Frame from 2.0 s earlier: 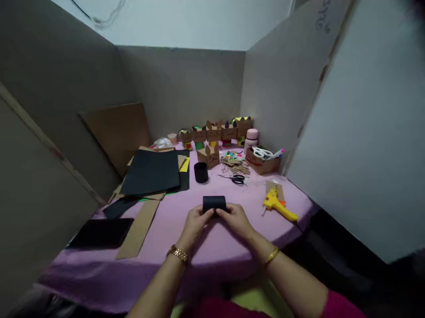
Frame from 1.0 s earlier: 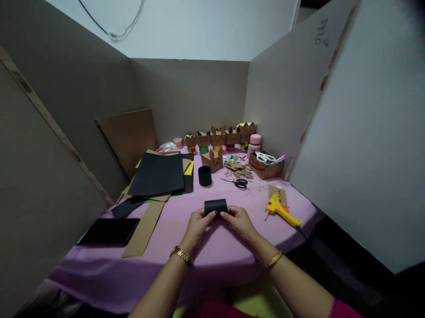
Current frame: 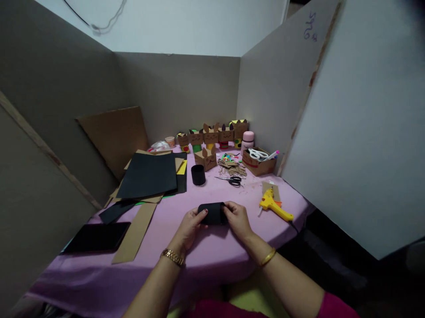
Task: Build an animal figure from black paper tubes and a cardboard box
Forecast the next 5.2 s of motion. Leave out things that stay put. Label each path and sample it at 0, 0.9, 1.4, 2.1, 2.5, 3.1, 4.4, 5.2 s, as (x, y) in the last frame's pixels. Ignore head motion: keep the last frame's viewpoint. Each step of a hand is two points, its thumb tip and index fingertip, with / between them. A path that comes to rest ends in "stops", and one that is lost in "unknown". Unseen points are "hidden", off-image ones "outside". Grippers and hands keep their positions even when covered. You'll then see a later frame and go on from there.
black paper tube: (212, 213) (208, 207) (205, 205) (206, 206) (210, 208) (208, 210) (204, 202) (204, 213)
left hand: (209, 209)/(211, 210) (203, 205)/(205, 205) (196, 203)/(199, 203) (197, 204)/(200, 203) (209, 209)/(211, 206) (208, 208)/(211, 207) (201, 209)/(186, 197) (226, 209)/(228, 217)
right hand: (220, 204)/(219, 207) (217, 214)/(213, 217) (233, 200)/(236, 216) (234, 200)/(229, 198) (215, 212)/(217, 215) (217, 211)/(219, 216) (227, 200)/(226, 211) (228, 207)/(226, 235)

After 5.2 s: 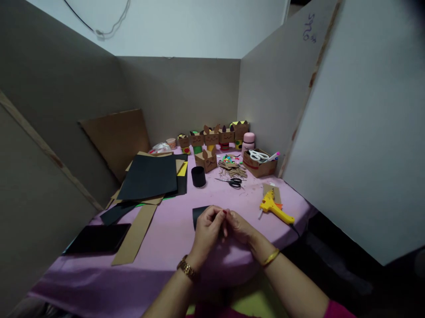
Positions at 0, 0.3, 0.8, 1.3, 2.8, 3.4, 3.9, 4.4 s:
black paper tube: (199, 216) (199, 216) (199, 216) (205, 218) (210, 217) (205, 217) (202, 216) (208, 219)
left hand: (225, 211)/(227, 220) (216, 208)/(219, 215) (183, 207)/(181, 202) (202, 211)/(208, 216) (205, 217)/(209, 215) (201, 215)/(206, 214) (199, 214)/(203, 213) (210, 220)/(213, 217)
right hand: (227, 209)/(225, 238) (226, 208)/(222, 238) (234, 198)/(223, 222) (215, 212)/(215, 217) (220, 206)/(217, 213) (224, 203)/(221, 205) (222, 208)/(224, 203) (217, 214)/(217, 208)

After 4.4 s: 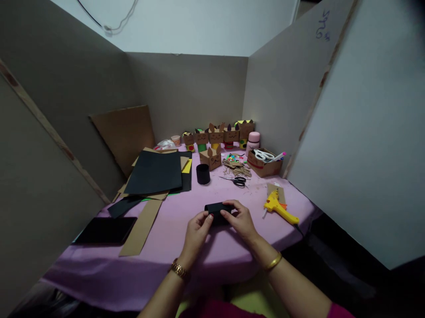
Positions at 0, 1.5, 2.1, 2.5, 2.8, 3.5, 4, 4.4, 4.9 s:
black paper tube: (218, 214) (218, 217) (218, 212) (218, 212) (216, 214) (215, 220) (218, 222) (220, 222) (220, 219)
yellow hot glue gun: (278, 207) (278, 207) (275, 204) (274, 201) (280, 200) (246, 228) (242, 232) (243, 228) (245, 236)
left hand: (215, 216)/(218, 214) (213, 215)/(217, 213) (212, 212)/(214, 211) (212, 212)/(214, 210) (209, 213)/(213, 214) (207, 213)/(205, 203) (209, 217)/(208, 215) (213, 217)/(211, 219) (211, 215)/(210, 219)
right hand: (222, 211)/(222, 205) (226, 205)/(223, 204) (279, 212)/(281, 198) (278, 208)/(278, 201) (278, 209)/(283, 201) (252, 237)/(241, 232) (248, 242)/(237, 237) (249, 235)/(238, 232) (251, 247)/(240, 241)

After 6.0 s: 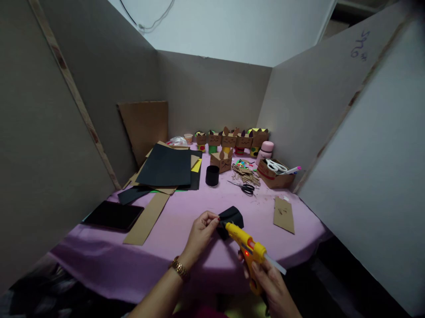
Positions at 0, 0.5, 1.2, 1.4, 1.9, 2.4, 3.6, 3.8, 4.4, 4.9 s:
yellow hot glue gun: (248, 246) (249, 246) (249, 245) (249, 246) (250, 245) (253, 245) (249, 247) (251, 244) (252, 244) (256, 241)
right hand: (253, 261)/(242, 250) (253, 261)/(243, 252) (252, 260)/(242, 257) (253, 259)/(243, 259) (253, 259)/(245, 258) (255, 257)/(246, 254) (251, 261)/(241, 261) (254, 258)/(243, 256) (255, 258)/(244, 259) (258, 253)/(248, 251)

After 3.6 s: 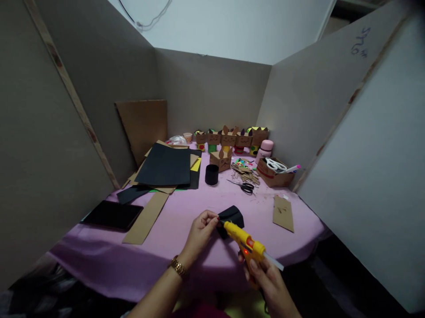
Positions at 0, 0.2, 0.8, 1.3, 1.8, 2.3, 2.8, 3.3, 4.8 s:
yellow hot glue gun: (248, 246) (250, 242) (251, 243) (255, 240) (247, 244) (254, 239) (257, 240) (282, 215) (284, 220)
left hand: (220, 218)/(219, 221) (220, 218)/(219, 221) (221, 217)/(219, 222) (220, 217)/(219, 222) (221, 217)/(219, 222) (221, 217)/(219, 222) (220, 216)/(218, 220) (220, 215)/(218, 218) (227, 226)/(220, 219)
right hand: (251, 259)/(241, 259) (253, 256)/(242, 255) (254, 256)/(243, 257) (257, 251)/(248, 249) (250, 258)/(240, 252) (255, 252)/(245, 248) (259, 255)/(248, 249) (281, 220)/(282, 215) (236, 220)/(227, 227)

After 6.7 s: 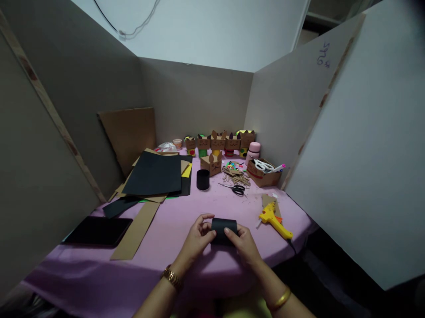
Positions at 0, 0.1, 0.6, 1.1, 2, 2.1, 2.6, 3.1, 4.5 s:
black paper tube: (224, 231) (224, 231) (219, 228) (219, 229) (219, 224) (219, 224) (223, 217) (213, 218) (215, 221)
left hand: (217, 232)/(214, 218) (219, 232)/(214, 218) (212, 227)/(208, 215) (214, 229)/(209, 215) (202, 218)/(200, 214) (202, 218)/(200, 214) (202, 218)/(202, 217) (213, 224)/(213, 222) (206, 220)/(207, 224)
right hand: (224, 230)/(220, 227) (222, 232)/(219, 228) (233, 223)/(229, 232) (229, 226)/(228, 232) (238, 211)/(234, 214) (234, 216)/(230, 215) (229, 214)/(225, 222) (220, 223)/(217, 227) (228, 221)/(224, 225)

